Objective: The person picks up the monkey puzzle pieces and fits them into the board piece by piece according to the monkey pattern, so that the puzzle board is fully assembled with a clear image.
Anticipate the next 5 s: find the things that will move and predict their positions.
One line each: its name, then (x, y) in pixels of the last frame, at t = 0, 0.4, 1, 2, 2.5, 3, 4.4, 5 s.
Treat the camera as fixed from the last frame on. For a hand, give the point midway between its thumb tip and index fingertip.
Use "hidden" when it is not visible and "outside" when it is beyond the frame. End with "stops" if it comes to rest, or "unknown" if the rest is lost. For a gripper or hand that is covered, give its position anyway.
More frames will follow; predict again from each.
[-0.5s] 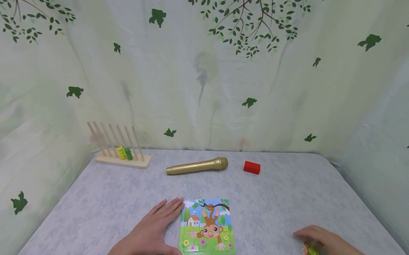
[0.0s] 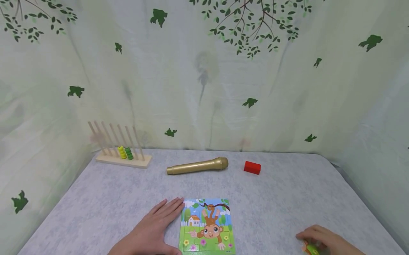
green and orange monkey puzzle piece: (311, 249) (308, 248) (301, 243) (272, 228) (259, 227) (247, 229) (225, 236) (224, 237)
right hand: (295, 246) (291, 245) (285, 244) (259, 233) (245, 230) (234, 235) (211, 242) (210, 242)

